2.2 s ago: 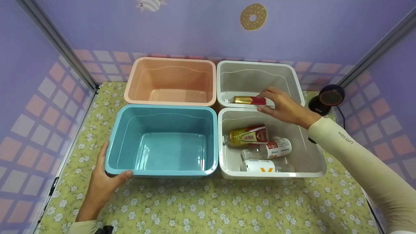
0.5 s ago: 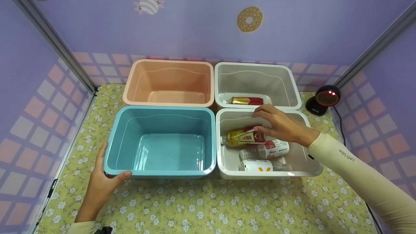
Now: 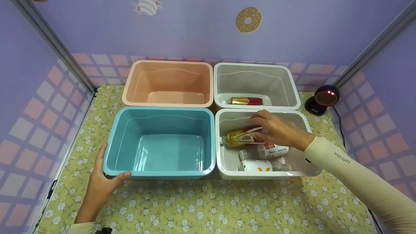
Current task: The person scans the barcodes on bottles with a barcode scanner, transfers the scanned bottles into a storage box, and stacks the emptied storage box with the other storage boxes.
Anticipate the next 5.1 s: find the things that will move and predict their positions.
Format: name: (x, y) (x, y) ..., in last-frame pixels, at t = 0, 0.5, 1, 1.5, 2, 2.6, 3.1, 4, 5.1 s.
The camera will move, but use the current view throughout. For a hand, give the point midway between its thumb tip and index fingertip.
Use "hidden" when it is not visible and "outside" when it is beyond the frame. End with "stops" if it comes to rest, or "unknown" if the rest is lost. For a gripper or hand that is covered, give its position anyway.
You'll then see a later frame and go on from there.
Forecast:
right hand: (247, 128) (244, 133) (243, 139) (243, 140) (241, 139) (241, 136) (242, 136) (245, 134) (249, 130)

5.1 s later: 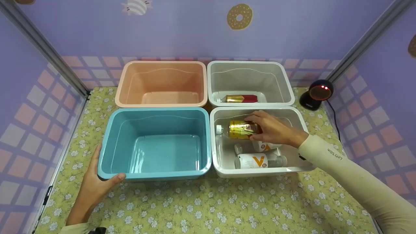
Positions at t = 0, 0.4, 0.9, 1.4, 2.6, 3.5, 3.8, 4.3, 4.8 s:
yellow tea bottle with red and gold label: (242, 130) (244, 127) (247, 124) (252, 120) (265, 112) (278, 107) (283, 102) (293, 97) (302, 92)
right hand: (245, 127) (246, 124) (250, 123) (253, 121) (265, 113) (278, 106) (282, 103) (293, 97) (301, 94)

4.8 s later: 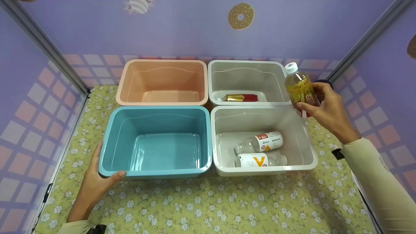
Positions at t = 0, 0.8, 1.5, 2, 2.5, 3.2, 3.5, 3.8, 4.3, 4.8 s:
yellow tea bottle with red and gold label: (302, 92) (312, 90) (318, 93) (326, 99) (330, 103) (334, 102) (335, 103) (335, 103) (331, 97) (328, 93)
right hand: (301, 93) (312, 91) (318, 92) (322, 98) (324, 101) (329, 100) (331, 100) (331, 100) (327, 95) (324, 92)

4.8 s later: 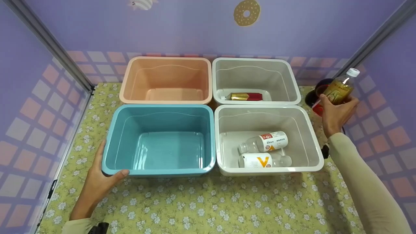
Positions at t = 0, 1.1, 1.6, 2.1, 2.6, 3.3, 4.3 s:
yellow tea bottle with red and gold label: (335, 93) (327, 86) (321, 83) (315, 82) (309, 82) (299, 83) (286, 84)
right hand: (331, 91) (322, 85) (317, 82) (312, 81) (306, 83) (297, 83) (287, 85)

